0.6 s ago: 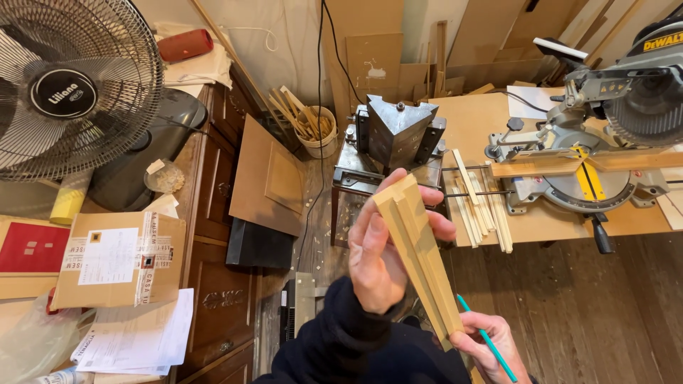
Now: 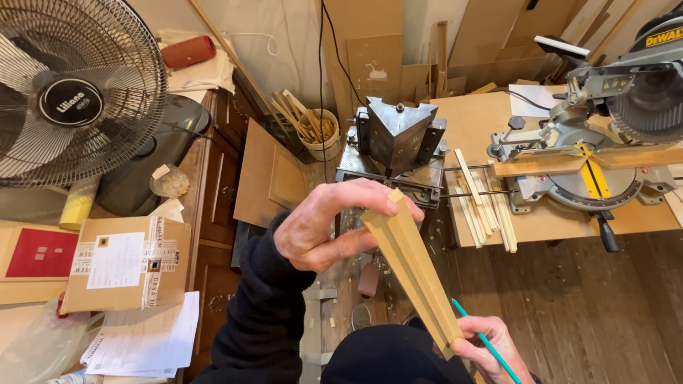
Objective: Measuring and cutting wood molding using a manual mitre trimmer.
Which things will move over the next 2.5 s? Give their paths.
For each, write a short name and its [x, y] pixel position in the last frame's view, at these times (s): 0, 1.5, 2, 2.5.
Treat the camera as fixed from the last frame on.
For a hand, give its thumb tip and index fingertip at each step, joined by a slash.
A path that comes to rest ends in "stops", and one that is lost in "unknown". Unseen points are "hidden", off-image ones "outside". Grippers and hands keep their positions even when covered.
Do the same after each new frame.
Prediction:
wood molding strip: [416, 272] [417, 267] [401, 234] [403, 220]
left hand: [380, 242]/[386, 213] [395, 216]/[396, 186] [391, 196]/[389, 157] [391, 178]/[377, 147]
right hand: [453, 346]/[442, 336] [451, 340]/[439, 337] [446, 350]/[459, 308] [438, 332]/[457, 312]

